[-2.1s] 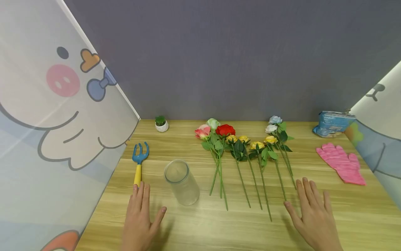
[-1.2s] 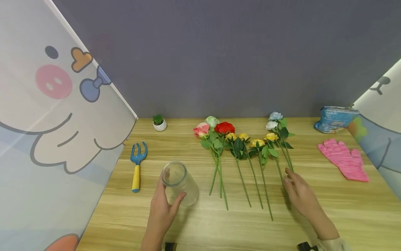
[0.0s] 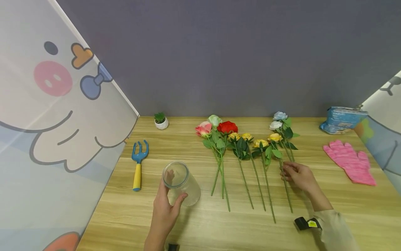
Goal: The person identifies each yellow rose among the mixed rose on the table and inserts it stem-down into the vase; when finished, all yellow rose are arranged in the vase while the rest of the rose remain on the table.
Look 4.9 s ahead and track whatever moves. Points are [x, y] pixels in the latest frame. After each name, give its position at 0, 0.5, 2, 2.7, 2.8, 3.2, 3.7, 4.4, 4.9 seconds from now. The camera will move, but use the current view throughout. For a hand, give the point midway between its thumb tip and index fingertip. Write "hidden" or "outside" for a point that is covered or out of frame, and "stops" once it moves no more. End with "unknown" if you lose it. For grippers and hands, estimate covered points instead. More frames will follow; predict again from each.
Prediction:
yellow rose: [280, 160] [280, 161] [282, 144] [278, 136] [277, 135] [265, 132] [256, 127] [244, 124] [235, 124]
right hand: [289, 167] [287, 171] [282, 155] [270, 150] [268, 150] [254, 146] [241, 143] [225, 141] [217, 141]

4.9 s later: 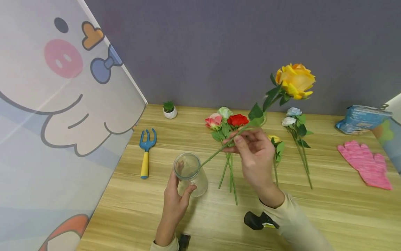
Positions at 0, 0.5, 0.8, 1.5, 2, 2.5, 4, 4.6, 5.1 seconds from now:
yellow rose: [257, 118] [232, 119] [223, 123] [205, 133] [201, 137] [198, 138] [193, 159] stops
right hand: [235, 135] [217, 139] [212, 141] [200, 149] [196, 152] [195, 153] [255, 149] [294, 156] [288, 168]

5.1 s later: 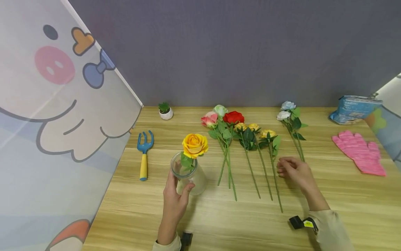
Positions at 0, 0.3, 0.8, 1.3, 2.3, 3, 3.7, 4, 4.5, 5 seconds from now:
yellow rose: [272, 159] [272, 159] [272, 158] [273, 159] [279, 153] [290, 144] [301, 137] [305, 135] [299, 129] [286, 129]
right hand: [284, 162] [282, 165] [277, 168] [278, 168] [285, 163] [291, 153] [297, 146] [295, 145] [281, 140] [264, 141]

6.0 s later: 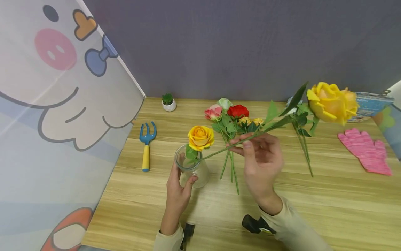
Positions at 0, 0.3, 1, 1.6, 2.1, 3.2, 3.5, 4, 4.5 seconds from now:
yellow rose: [276, 125] [266, 126] [223, 127] [215, 128] [202, 138] [200, 144] stops
right hand: [248, 137] [234, 140] [211, 141] [204, 142] [203, 148] [282, 143] [279, 145] [275, 147] [272, 149]

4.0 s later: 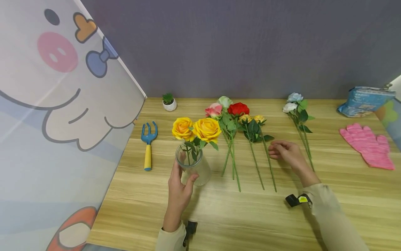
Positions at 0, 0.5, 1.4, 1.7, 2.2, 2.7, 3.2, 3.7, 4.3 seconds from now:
yellow rose: [264, 142] [264, 142] [268, 142] [272, 140] [281, 134] [288, 130] [299, 127] [307, 129] [310, 129]
right hand: [276, 144] [272, 146] [272, 148] [276, 147] [283, 143] [287, 138] [295, 132] [298, 134] [291, 138]

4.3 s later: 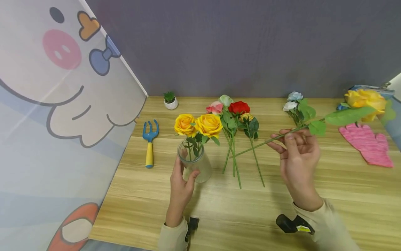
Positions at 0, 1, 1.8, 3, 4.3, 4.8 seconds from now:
yellow rose: [310, 124] [299, 126] [280, 135] [232, 138] [208, 151] [208, 151]
right hand: [291, 134] [266, 134] [244, 138] [217, 140] [263, 151] [262, 142]

